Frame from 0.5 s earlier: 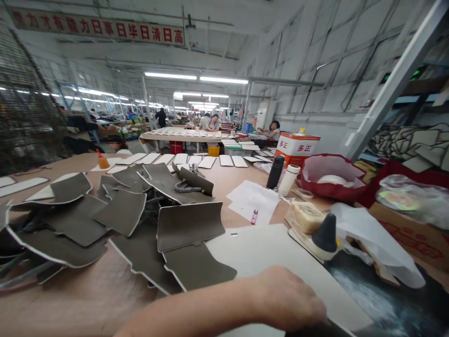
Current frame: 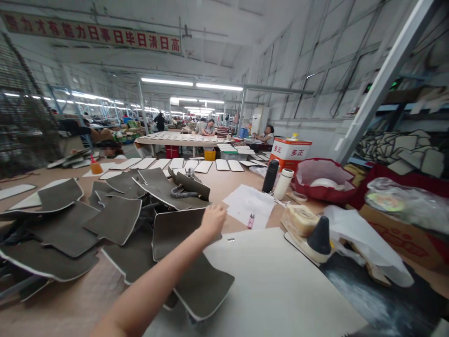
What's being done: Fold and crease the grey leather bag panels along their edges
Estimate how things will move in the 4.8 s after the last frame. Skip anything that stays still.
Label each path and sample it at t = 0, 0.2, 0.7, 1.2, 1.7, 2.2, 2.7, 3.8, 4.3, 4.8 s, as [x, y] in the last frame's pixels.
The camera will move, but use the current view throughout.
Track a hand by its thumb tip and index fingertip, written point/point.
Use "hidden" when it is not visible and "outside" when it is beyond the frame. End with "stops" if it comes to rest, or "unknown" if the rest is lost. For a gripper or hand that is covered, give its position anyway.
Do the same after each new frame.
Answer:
grey leather bag panel: [177, 232] [190, 231] [288, 295] [275, 291] [274, 294] [278, 286] [290, 287] [291, 286] hidden hidden
grey leather bag panel: [202, 286] [202, 286] [202, 286] [202, 286] [202, 286] [202, 286] [202, 286] [202, 286] [202, 286] [197, 266]
left hand: [229, 220]/[226, 216] [202, 214]/[199, 210] [265, 261]/[263, 262] [273, 301]/[272, 291] [279, 313]/[277, 295] [254, 290]/[244, 278] [263, 291]/[260, 287] [266, 260]/[267, 260] [265, 334]/[267, 309] [199, 282]/[198, 279]

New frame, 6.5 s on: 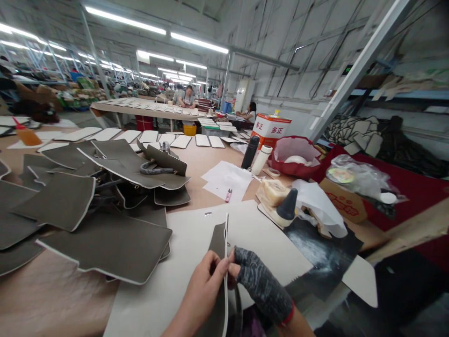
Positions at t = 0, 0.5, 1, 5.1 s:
left hand: [227, 260]/[222, 275] [221, 255]/[219, 274] [223, 258]/[218, 276] [179, 296]/[184, 256]
right hand: [224, 263]/[228, 275] [232, 262]/[236, 273] [236, 261]/[238, 268] unknown

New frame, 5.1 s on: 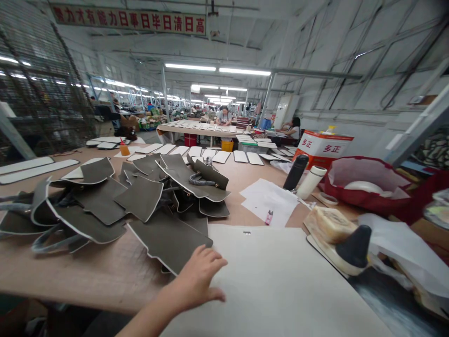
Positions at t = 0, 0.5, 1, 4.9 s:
grey leather bag panel: [167, 241] [197, 254] [243, 296] hidden
left hand: [225, 305]/[229, 266] [219, 282]/[232, 270] outside unknown

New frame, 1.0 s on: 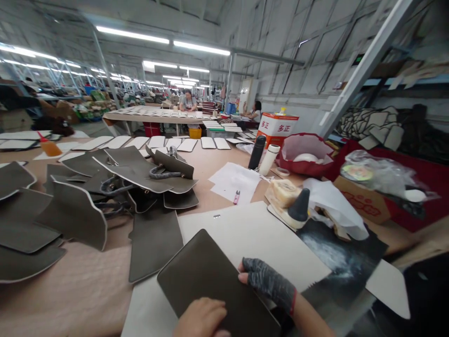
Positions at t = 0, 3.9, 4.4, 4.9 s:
grey leather bag panel: [207, 286] hidden [181, 254] [205, 275]

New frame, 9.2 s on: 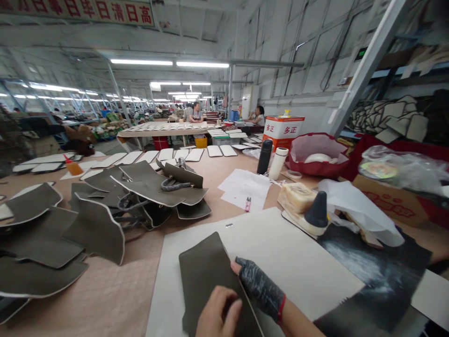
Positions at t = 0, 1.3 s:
right hand: [232, 263]/[230, 271] [217, 277]/[222, 284]

